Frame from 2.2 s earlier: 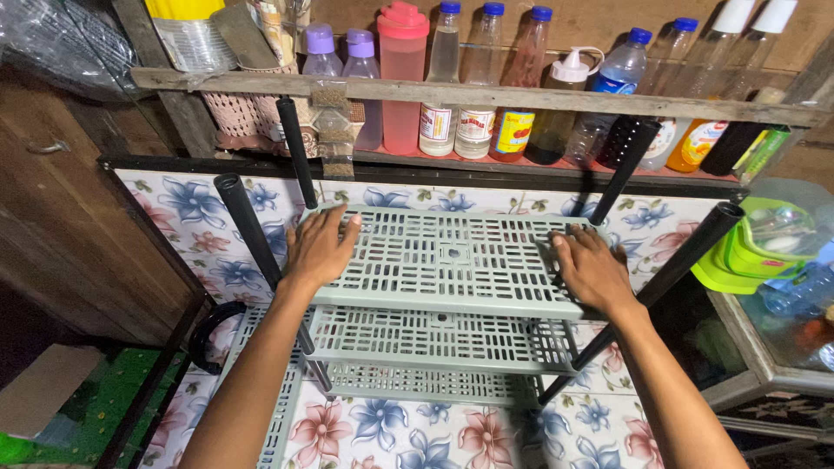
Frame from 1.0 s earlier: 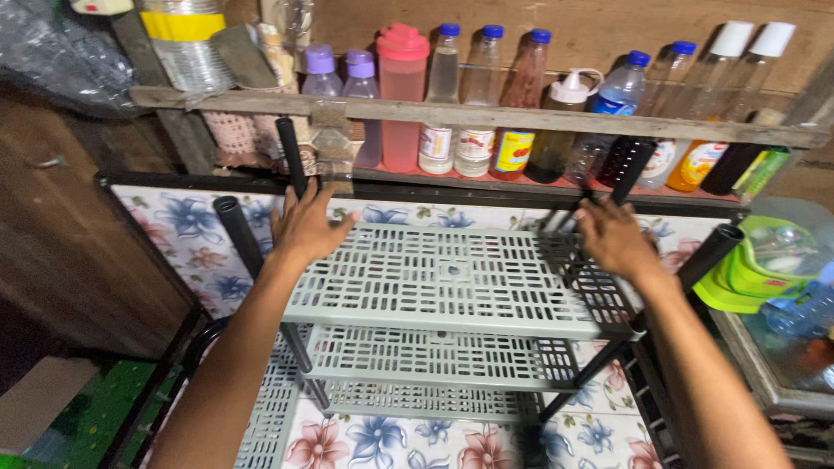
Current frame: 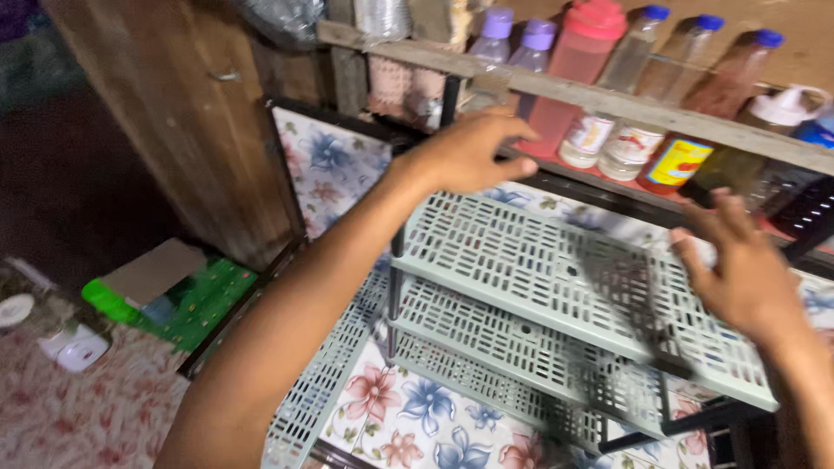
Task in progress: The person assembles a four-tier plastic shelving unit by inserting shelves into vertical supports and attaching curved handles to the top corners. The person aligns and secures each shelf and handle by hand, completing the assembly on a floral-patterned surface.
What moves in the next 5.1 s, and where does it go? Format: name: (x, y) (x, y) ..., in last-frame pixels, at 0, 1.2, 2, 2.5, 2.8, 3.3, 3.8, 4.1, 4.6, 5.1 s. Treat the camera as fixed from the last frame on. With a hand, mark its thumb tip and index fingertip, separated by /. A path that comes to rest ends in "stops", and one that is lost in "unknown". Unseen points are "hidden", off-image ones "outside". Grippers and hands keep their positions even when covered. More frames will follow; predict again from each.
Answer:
pale green slotted plastic shelf: (328, 371) (322, 349) (327, 349) (305, 326) (308, 314) (358, 279) (535, 299) (719, 254) (779, 169) (760, 138)
left hand: (530, 172)/(534, 137) (297, 337)/(284, 325) (301, 323)/(291, 328) (266, 310)/(257, 313) (253, 308)/(250, 299) (265, 303)/(258, 281) (486, 294)/(485, 255) (725, 270)/(796, 227) outside outside
right hand: (682, 241)/(691, 205) (358, 368)/(355, 360) (362, 359)/(368, 356) (345, 342)/(349, 334) (353, 332)/(360, 319) (402, 336)/(408, 314) (501, 332)/(493, 319) (584, 277)/(567, 261) (639, 222)/(620, 216) (679, 215)/(655, 222)

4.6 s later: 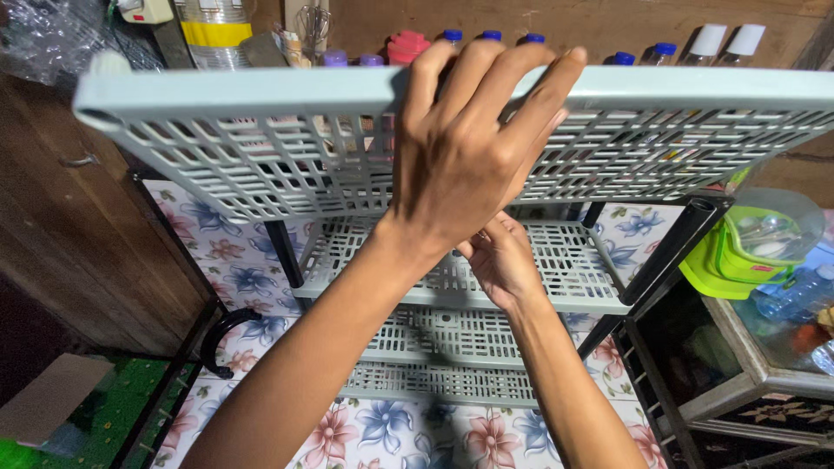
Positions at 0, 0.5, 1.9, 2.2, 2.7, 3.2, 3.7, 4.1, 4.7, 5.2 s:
pale green slotted plastic shelf: (521, 146) (509, 126) (470, 136) (473, 141) (469, 145) (471, 142) (480, 132) stops
left hand: (545, 106)/(571, 54) (567, 22)/outside (416, 170)/(437, 143) (412, 173)/(436, 147) (395, 176)/(433, 151) (395, 169)/(432, 146) (382, 161)/(431, 137) (389, 160)/(433, 138) (387, 168)/(434, 142) (387, 169)/(433, 145)
right hand: (475, 207)/(463, 206) (500, 193)/(487, 204) (501, 164)/(490, 169) (502, 166)/(488, 178) (651, 189)/(643, 185) (673, 221)/(707, 186) (678, 213)/(691, 188) (673, 211)/(676, 203) (725, 216)/(687, 203) (714, 214)/(687, 199)

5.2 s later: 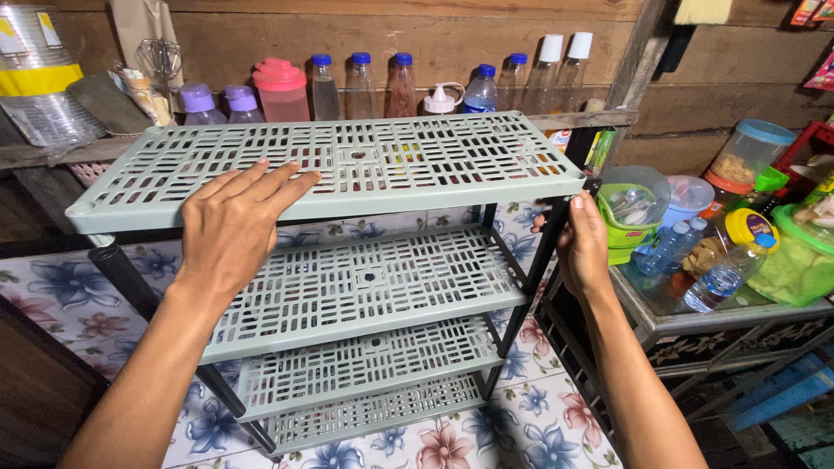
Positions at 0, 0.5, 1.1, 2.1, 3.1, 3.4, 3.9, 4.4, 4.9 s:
pale green slotted plastic shelf: (357, 156) (358, 158) (355, 164) (358, 162) (353, 161) (356, 164) (349, 167) (326, 170) (319, 166)
left hand: (266, 206)/(310, 174) (269, 212)/(313, 177) (263, 215)/(289, 180) (147, 247)/(131, 234) (105, 245)/(135, 232) (64, 244)/(137, 235) (92, 225)/(151, 239) (91, 225)/(155, 245) (87, 228)/(151, 231)
right hand: (578, 198)/(557, 189) (556, 208)/(581, 165) (404, 216)/(376, 185) (409, 218)/(382, 190) (408, 220)/(377, 187) (407, 222)/(375, 191) (367, 235)/(364, 193) (216, 266)/(209, 205) (139, 269)/(117, 207)

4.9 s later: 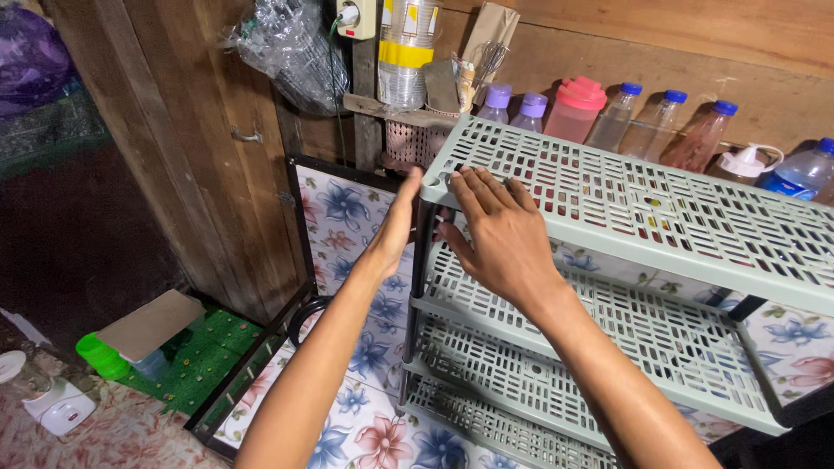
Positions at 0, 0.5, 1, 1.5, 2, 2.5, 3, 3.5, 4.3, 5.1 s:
pale green slotted plastic shelf: (652, 202) (651, 190) (655, 185) (678, 191) (672, 202) (708, 206) (726, 208) (731, 207) (692, 205) (687, 197)
left hand: (409, 175)/(439, 193) (449, 149)/(460, 134) (453, 154)/(463, 135) (435, 146)/(440, 127) (526, 162)/(527, 130) outside (832, 337)/outside outside outside outside
right hand: (446, 225)/(457, 172) (451, 230)/(457, 173) (451, 227)/(461, 170) (551, 265)/(562, 216) outside outside (822, 284)/(810, 264) (804, 273)/(788, 251) outside outside

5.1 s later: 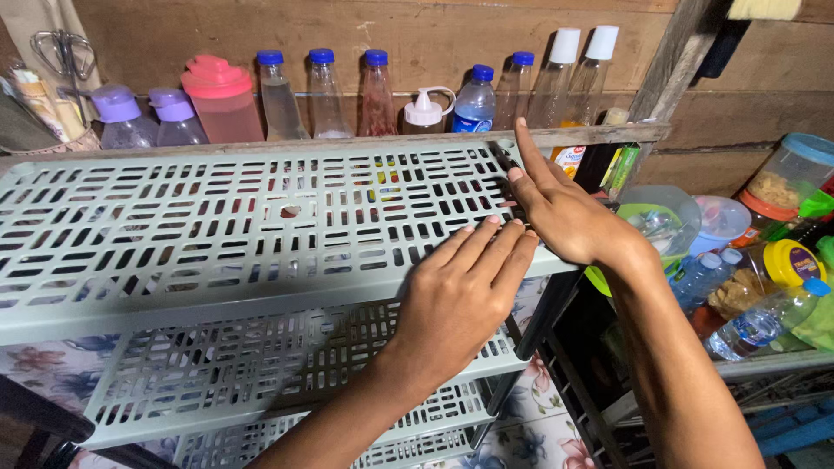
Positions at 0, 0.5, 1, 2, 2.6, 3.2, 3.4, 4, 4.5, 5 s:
pale green slotted plastic shelf: (289, 212) (292, 220) (292, 220) (221, 250) (249, 233) (297, 219) (299, 219) (302, 224) stops
left hand: (508, 277)/(523, 234) (419, 333)/(421, 269) outside outside/(8, 365) outside/(23, 291) (68, 181)/(100, 198) (76, 174)/(113, 191) (86, 182)/(115, 197) (76, 188)/(76, 180) (457, 186)/(449, 155)
right hand: (515, 175)/(524, 119) (522, 212)/(513, 165) (240, 247)/(243, 184) outside outside/(34, 181) (31, 203)/(62, 165) (38, 202)/(66, 171) (37, 210)/(53, 170) (423, 166)/(422, 151) (533, 146)/(508, 170)

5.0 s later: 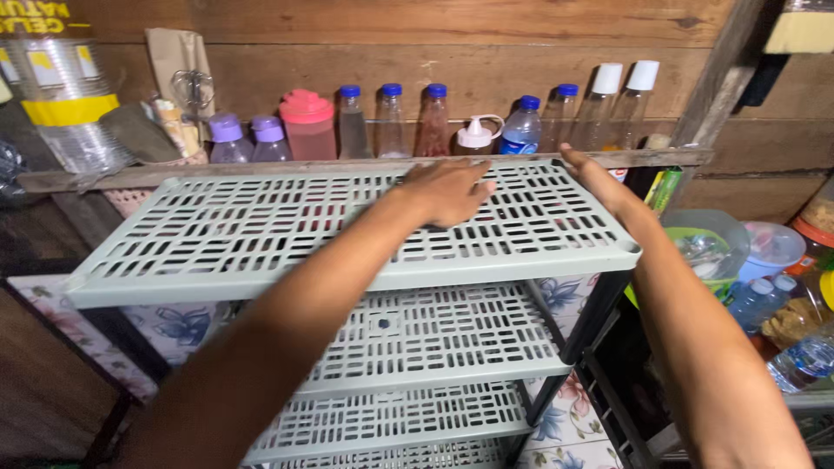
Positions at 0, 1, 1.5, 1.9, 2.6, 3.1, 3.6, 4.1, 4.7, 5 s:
pale green slotted plastic shelf: (367, 212) (354, 223) (339, 227) (339, 220) (379, 212) (379, 212) (379, 212) hidden hidden hidden
left hand: (492, 185)/(484, 161) (566, 206)/(520, 155) (561, 205)/(514, 158) (557, 202)/(514, 157) (282, 241)/(276, 206) (208, 311)/(195, 249) (81, 424)/(64, 387) outside outside outside
right hand: (560, 154)/(538, 176) (516, 156)/(510, 170) (508, 156)/(509, 167) (514, 153)/(515, 165) (580, 182)/(560, 186) (547, 203)/(545, 220) (255, 447)/(230, 431) outside outside outside

